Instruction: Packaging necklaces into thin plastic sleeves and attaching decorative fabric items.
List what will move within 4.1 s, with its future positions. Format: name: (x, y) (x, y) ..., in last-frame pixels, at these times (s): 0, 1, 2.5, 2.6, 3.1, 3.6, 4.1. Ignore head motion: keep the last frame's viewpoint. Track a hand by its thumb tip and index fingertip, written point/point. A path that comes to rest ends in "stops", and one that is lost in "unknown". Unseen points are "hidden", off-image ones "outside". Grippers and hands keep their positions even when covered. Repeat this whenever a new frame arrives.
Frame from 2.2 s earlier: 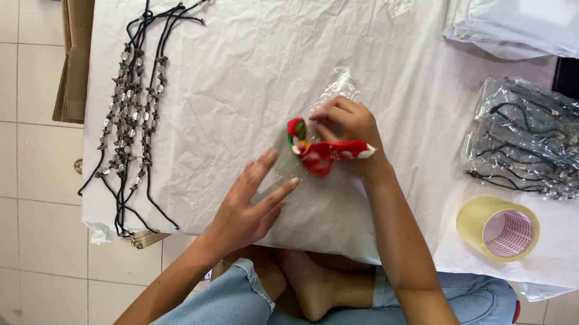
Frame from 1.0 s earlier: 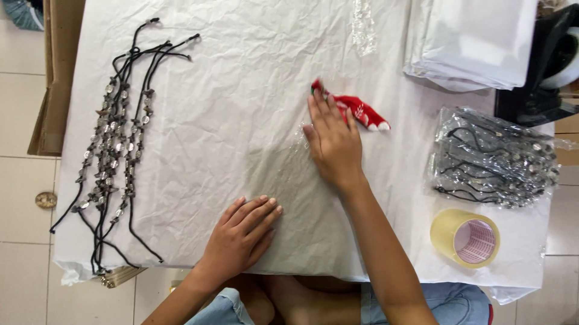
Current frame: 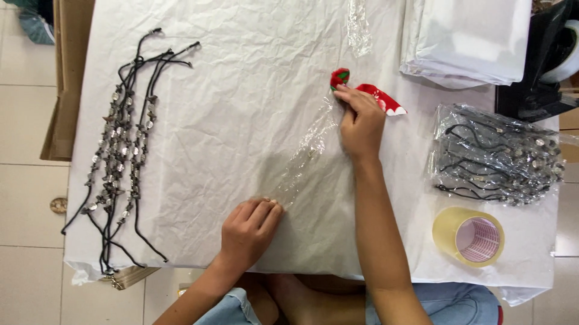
red patterned fabric piece: (364, 91) (352, 88) (282, 145) (262, 161) (254, 185) (286, 137) (308, 131)
clear plastic sleeve: (308, 149) (278, 144) (299, 148) stops
left hand: (276, 207)/(278, 209) (232, 188)/(237, 192) (264, 215)/(260, 195) (268, 214)/(262, 186) (265, 214)/(264, 199) (266, 223)/(273, 203) (263, 221)/(273, 203)
right hand: (350, 110)/(334, 93) (369, 97)/(355, 89) (305, 130)/(294, 125) (290, 145)/(281, 143) (262, 177)/(262, 176) (296, 137)/(293, 130) (327, 124)/(318, 126)

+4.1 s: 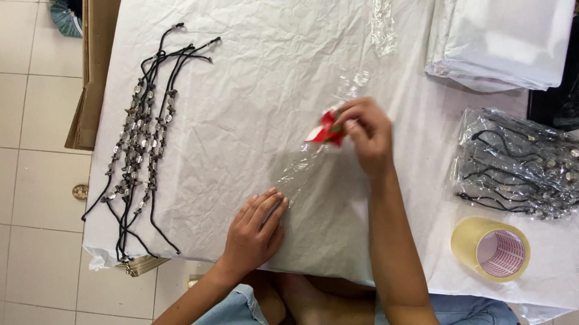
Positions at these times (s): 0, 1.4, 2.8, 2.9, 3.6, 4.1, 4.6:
red patterned fabric piece: (327, 131) (403, 101) (395, 96) (395, 96) (397, 95) (356, 123) (373, 111)
left hand: (276, 219)/(288, 201) (274, 214)/(266, 194) (248, 198)/(246, 187) (247, 197)/(245, 185) (278, 210)/(279, 175) (314, 191)/(319, 155) (313, 191)/(318, 155)
right hand: (348, 124)/(338, 126) (406, 105)/(406, 96) (403, 101)/(400, 97) (401, 101)/(399, 98) (404, 100)/(403, 97) (342, 121)/(346, 120) (368, 109)/(372, 106)

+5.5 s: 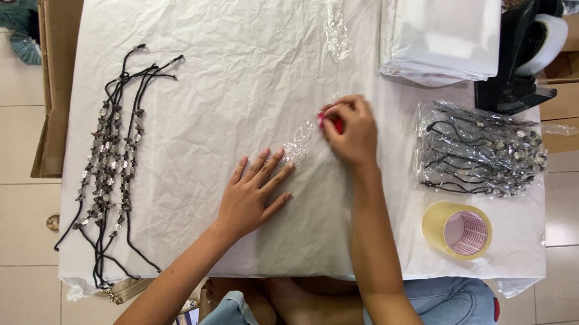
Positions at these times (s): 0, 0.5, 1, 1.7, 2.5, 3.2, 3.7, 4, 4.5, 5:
red patterned fabric piece: (332, 122) (343, 116) (351, 112) (258, 192) (315, 128) (310, 131) (266, 163) (307, 115) (376, 98) (351, 123)
clear plastic sleeve: (294, 151) (294, 151) (294, 151) (294, 151) (294, 151) (294, 151) (294, 151) (294, 151) (291, 146) (283, 133)
left hand: (289, 195)/(294, 166) (283, 200)/(288, 171) (258, 224)/(259, 193) (257, 224)/(260, 198) (257, 224)/(262, 199) (248, 220)/(255, 201) (246, 219)/(254, 201) (249, 216)/(253, 204) (255, 197)/(252, 201) (247, 179)/(239, 171)
right hand: (324, 122)/(327, 118) (337, 114)/(339, 108) (349, 111)/(348, 107) (260, 187)/(262, 186) (310, 122)/(313, 119) (313, 124)/(316, 130) (270, 170)/(268, 161) (307, 116)/(310, 114) (379, 90)/(382, 85) (347, 113)/(351, 108)

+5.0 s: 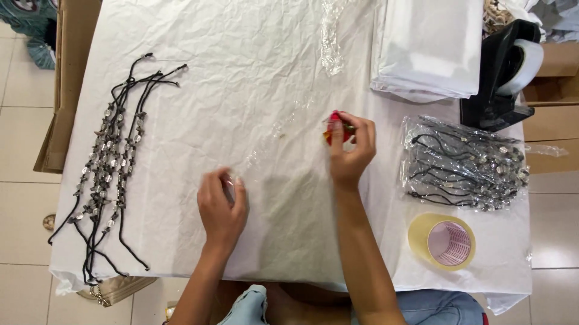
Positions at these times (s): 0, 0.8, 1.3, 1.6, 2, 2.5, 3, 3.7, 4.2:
red patterned fabric piece: (338, 130) (291, 128) (354, 132) (346, 131) stops
black cord beaded necklace: (128, 164) (128, 164) (128, 164) (128, 164) (128, 164) (126, 160) (115, 146) (134, 96) (226, 215)
left hand: (238, 180)/(231, 172) (270, 195)/(262, 163) (231, 184)/(231, 160) (81, 165)/(111, 192) (138, 153)/(120, 147) (130, 152)/(124, 157) (115, 143)/(108, 145) (124, 95)/(122, 90) (224, 195)/(223, 187)
right hand: (335, 120)/(338, 116) (297, 136)/(293, 122) (366, 123)/(368, 117) (375, 124)/(375, 119) (367, 119)/(370, 114) stops

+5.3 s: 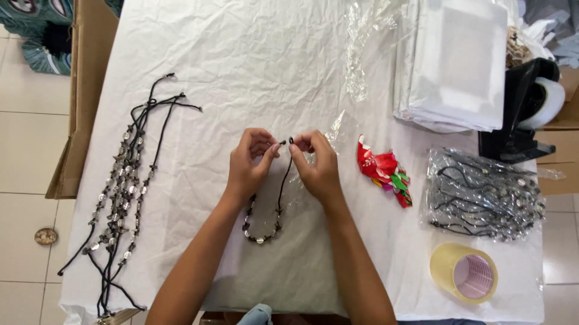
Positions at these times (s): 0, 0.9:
left hand: (277, 144)/(270, 137) (278, 148)/(283, 142)

